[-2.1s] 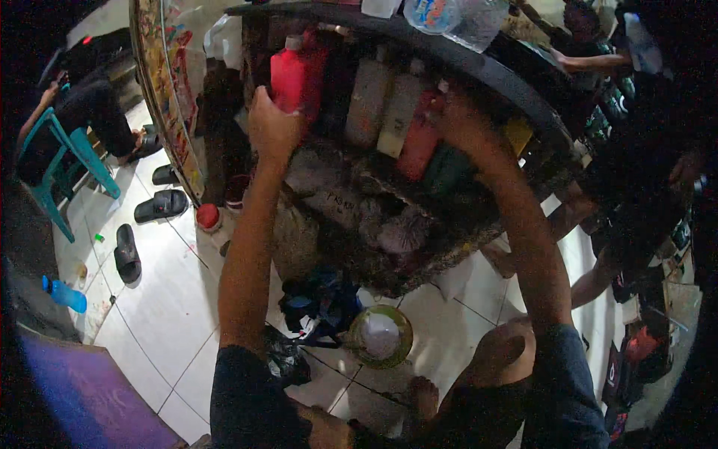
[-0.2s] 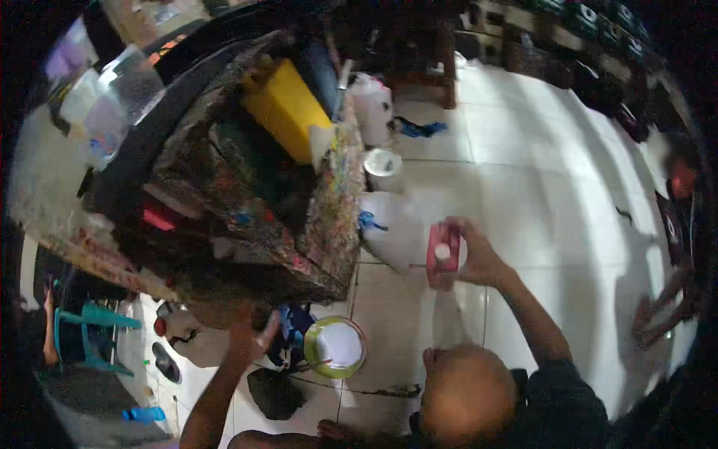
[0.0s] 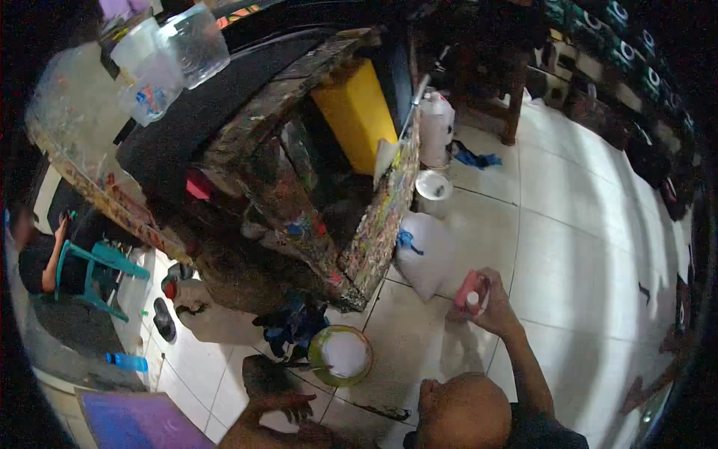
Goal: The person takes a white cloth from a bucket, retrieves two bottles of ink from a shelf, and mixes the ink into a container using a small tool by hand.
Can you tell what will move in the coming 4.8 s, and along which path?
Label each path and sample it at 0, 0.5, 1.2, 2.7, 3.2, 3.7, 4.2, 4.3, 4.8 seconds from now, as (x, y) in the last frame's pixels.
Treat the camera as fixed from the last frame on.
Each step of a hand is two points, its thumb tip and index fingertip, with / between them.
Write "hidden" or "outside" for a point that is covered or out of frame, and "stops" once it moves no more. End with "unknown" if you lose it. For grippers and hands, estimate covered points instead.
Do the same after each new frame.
dark red ink bottle: (469, 296) (458, 305) (458, 305) (458, 305) (451, 305) (449, 355) (447, 370) (450, 369) (442, 382)
yellow ink bottle: (356, 114) (351, 123) (358, 140) (435, 318) stops
small white bottle cap: (472, 299) (479, 306) hidden hidden (480, 299) (480, 350) (468, 360) (466, 361) (456, 369)
left hand: (299, 391)/(304, 387) (326, 361)/(330, 358) (355, 351)/(354, 343) (325, 361)/(323, 348) (309, 346)/(303, 344) (428, 366)/(439, 352) (457, 377)/(467, 362) (457, 372)/(467, 359) (444, 379)/(446, 364)
right hand: (458, 313)/(473, 276) (336, 115)/(350, 61) (347, 177)/(391, 93) (452, 336)/(441, 296) (464, 330)/(481, 274) (475, 347)/(475, 323) (451, 369)/(457, 351) (453, 370)/(458, 354) (452, 380)/(458, 369)

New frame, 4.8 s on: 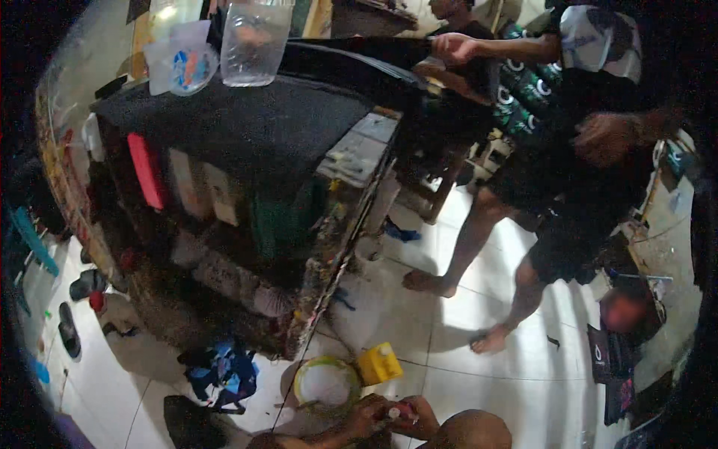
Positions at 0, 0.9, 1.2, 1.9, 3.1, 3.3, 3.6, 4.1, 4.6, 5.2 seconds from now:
dark red ink bottle: (402, 415) (379, 409) (375, 405) (359, 409) (357, 402) (364, 398) (379, 395) (389, 399) (370, 406) (367, 406)
small white bottle cap: (394, 413) (375, 405) (372, 400) (300, 380) (281, 396) (283, 393) (285, 390) (282, 389) stops
left hand: (393, 418)/(394, 404) (385, 410)/(376, 393) (372, 411)/(374, 393) (299, 379)/(301, 373) (287, 403)/(282, 391) (289, 400)/(285, 389) (283, 395)/(281, 382) (302, 395)/(298, 386) (303, 408)/(299, 402) (307, 409)/(302, 398)
right hand: (395, 421)/(398, 412) (389, 427)/(398, 400) (387, 425)/(392, 392) (380, 418)/(380, 390) (377, 409)/(379, 383) (385, 411)/(389, 381) (401, 414)/(406, 388) (403, 417)/(404, 391) (368, 403)/(364, 389) (360, 401)/(358, 384)

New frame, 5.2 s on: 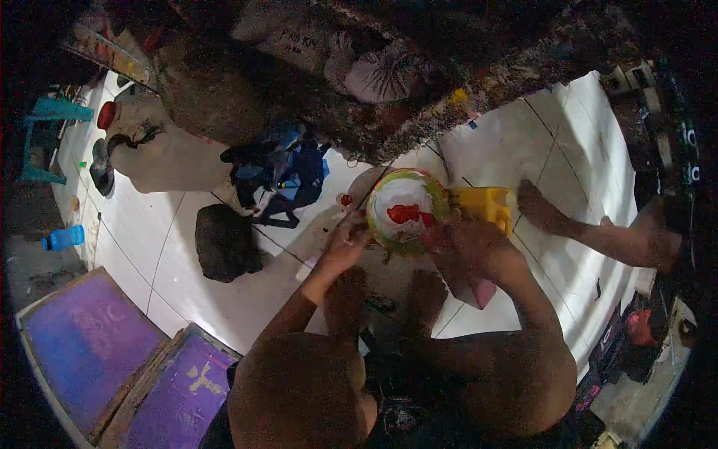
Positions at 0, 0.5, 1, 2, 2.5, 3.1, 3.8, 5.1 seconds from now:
dark red ink bottle: (461, 267) (464, 253) (485, 262) stops
small stirring spoon: (392, 247) (392, 247) (392, 247) (417, 226) (432, 208) (412, 202) (426, 212) (421, 226)
left hand: (369, 232)/(365, 215) (375, 240)/(361, 210) (384, 257)/(365, 228) (394, 249)/(367, 211) (396, 248)/(372, 210) (392, 256)/(372, 218) (386, 252)/(370, 222) unknown
right hand: (447, 251)/(450, 225) (471, 276)/(484, 245) (499, 279)/(521, 252) (431, 236)/(429, 233) (451, 226)/(449, 212) (434, 222)/(435, 217) (427, 225)/(424, 214) (427, 224)/(430, 225)

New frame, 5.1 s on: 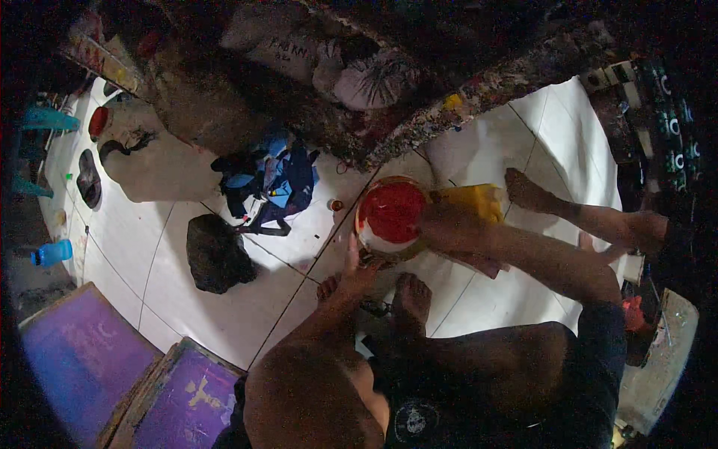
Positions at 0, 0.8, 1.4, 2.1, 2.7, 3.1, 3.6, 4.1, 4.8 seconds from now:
small stirring spoon: (415, 228) (403, 230) (419, 210) (408, 224) (421, 203) (422, 200) (414, 192) (401, 212) (410, 191)
right hand: (420, 226)/(422, 227) (417, 235)/(412, 227) (429, 229)/(424, 213) (419, 234)/(416, 233) (425, 219)/(423, 215) (428, 217)/(424, 212) (420, 214)/(413, 205) (419, 226)/(414, 218) (419, 211)/(418, 203)

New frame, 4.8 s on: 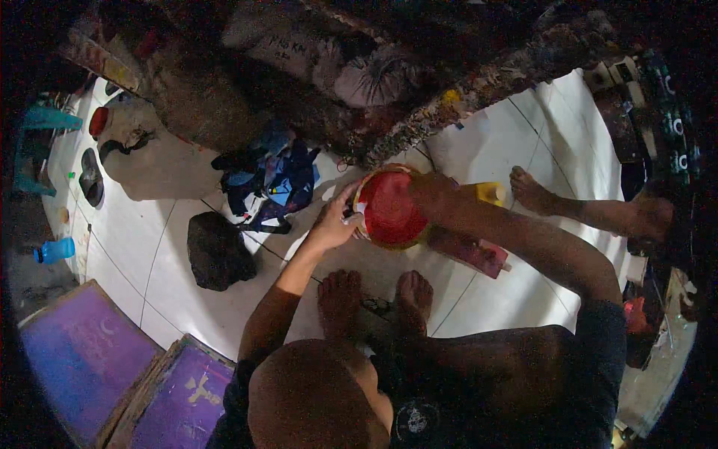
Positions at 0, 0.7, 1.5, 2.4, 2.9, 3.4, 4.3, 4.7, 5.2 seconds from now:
small stirring spoon: (407, 190) (385, 183) (413, 218) (395, 196) (391, 200) (405, 214) (419, 231) (406, 215) (407, 202)
left hand: (364, 215)/(361, 183) (359, 240)/(347, 213) (378, 242)/(357, 222) (367, 238)/(347, 216) (369, 237)/(353, 217) (373, 232)/(350, 207) stops
right hand: (416, 210)/(415, 202) (413, 192)/(393, 181) (407, 230)/(400, 212) (409, 210)/(404, 204) (408, 210)/(412, 207) (422, 212)/(420, 207) (424, 231)/(419, 223) (415, 219)/(412, 215) (414, 219)/(414, 212)

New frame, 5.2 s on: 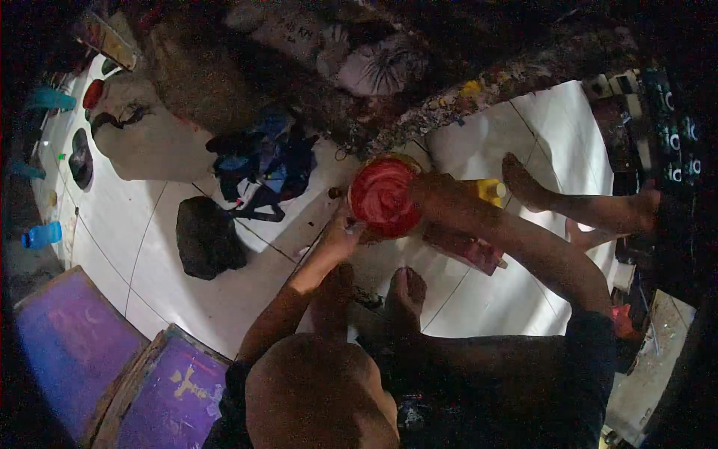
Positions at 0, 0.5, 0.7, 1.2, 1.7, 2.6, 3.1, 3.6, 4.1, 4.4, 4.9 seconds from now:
small stirring spoon: (406, 194) (396, 180) (395, 179) (394, 189) (385, 201) (391, 173) (417, 231) (411, 192) (405, 190) (407, 179) (410, 184)
left hand: (363, 224)/(342, 199) (359, 225)/(344, 203) (366, 222)/(355, 201) (360, 220)/(342, 194) (358, 223)/(340, 195) (355, 221)/(353, 203) (375, 226)/(357, 207) (377, 229)/(359, 208) (369, 230)/(354, 205) stops
right hand: (412, 211)/(412, 204) (407, 205)/(404, 198) (402, 202)/(397, 197) (402, 199)/(398, 189) (407, 202)/(408, 197) (418, 181)/(411, 173) (422, 229)/(417, 222) (425, 208)/(425, 200) (414, 199)/(413, 191) (409, 202)/(407, 194) (395, 195)/(396, 185)

